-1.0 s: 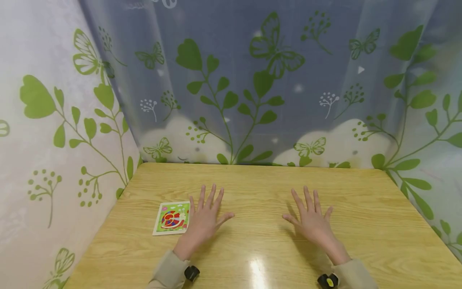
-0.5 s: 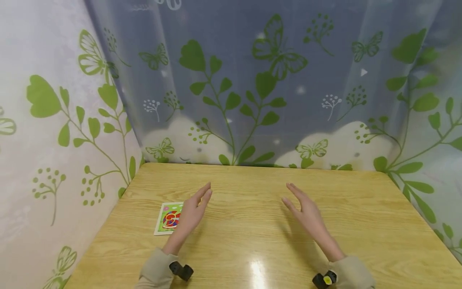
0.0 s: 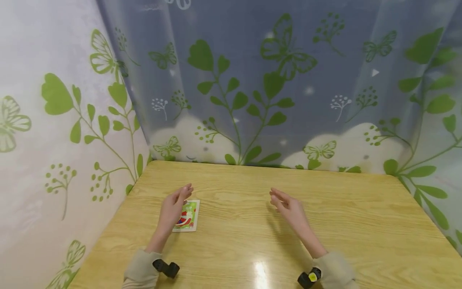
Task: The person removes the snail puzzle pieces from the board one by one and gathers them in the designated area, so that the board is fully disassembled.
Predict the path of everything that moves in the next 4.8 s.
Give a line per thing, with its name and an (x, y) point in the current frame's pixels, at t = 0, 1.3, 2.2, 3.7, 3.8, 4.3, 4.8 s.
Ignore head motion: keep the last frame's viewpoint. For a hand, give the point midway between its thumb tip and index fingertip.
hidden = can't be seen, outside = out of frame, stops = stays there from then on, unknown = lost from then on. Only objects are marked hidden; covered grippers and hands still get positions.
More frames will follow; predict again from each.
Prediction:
square snail puzzle board: (185, 216) (180, 216) (186, 215) (199, 215) (200, 215) (206, 214) (211, 214)
left hand: (191, 184) (166, 202) (170, 203) (183, 202) (185, 202) (189, 202) (195, 201)
right hand: (269, 190) (227, 200) (214, 204) (221, 205) (222, 205) (227, 205) (233, 204)

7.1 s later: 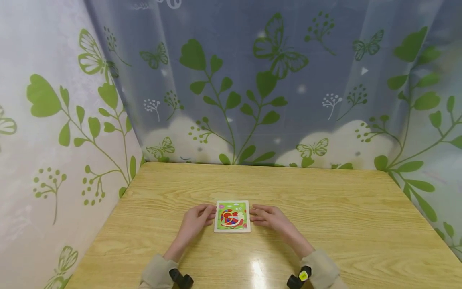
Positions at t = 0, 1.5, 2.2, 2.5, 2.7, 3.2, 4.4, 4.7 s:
square snail puzzle board: (232, 217) (248, 218) (259, 219) (262, 220) stops
left hand: (215, 204) (230, 204) (241, 206) (243, 207) (244, 208) (248, 208) (263, 224) unknown
right hand: (253, 204) (269, 206) (279, 208) (282, 209) (283, 209) (287, 205) (277, 197) (274, 200)

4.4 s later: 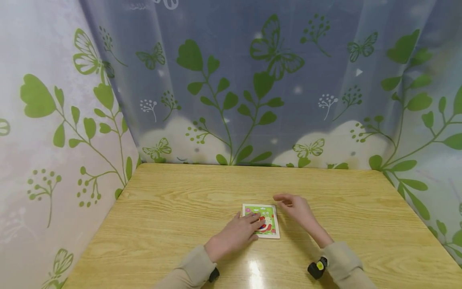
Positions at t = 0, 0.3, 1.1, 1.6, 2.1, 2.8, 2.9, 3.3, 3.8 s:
green and white corner puzzle piece: (269, 212) (269, 212) (269, 211) (269, 211) (268, 211) (269, 210) (270, 209) (275, 206) (287, 204)
right hand: (274, 197) (271, 200) (270, 203) (269, 202) (267, 204) (268, 202) (268, 201) (272, 198) (284, 196)

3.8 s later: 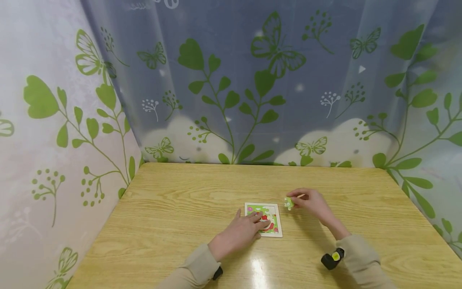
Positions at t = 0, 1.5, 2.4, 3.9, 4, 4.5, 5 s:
green and white corner puzzle piece: (289, 203) (331, 205) (338, 207) stops
right hand: (286, 194) (327, 196) (333, 199) (315, 188) (311, 189) (286, 191) (270, 197)

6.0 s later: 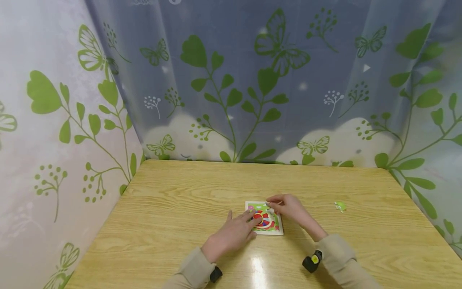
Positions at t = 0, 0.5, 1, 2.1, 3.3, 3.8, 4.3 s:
green puzzle piece with red tab: (263, 209) (263, 208) (263, 208) (270, 203) (316, 196) (319, 201) (319, 203)
right hand: (266, 200) (264, 201) (263, 201) (271, 195) (314, 190) (318, 197) (316, 199)

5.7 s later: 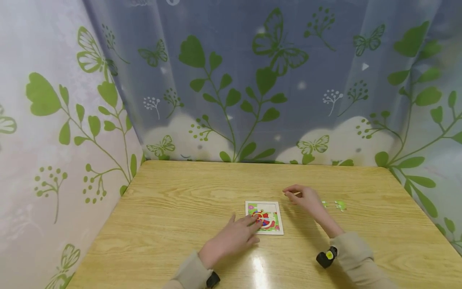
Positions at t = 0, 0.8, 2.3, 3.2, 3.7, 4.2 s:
green puzzle piece with pink spot: (253, 208) (253, 208) (256, 209) (261, 199) (279, 195) (300, 190)
right hand: (282, 189) (257, 198) (254, 205) (260, 190) (275, 189) (293, 185)

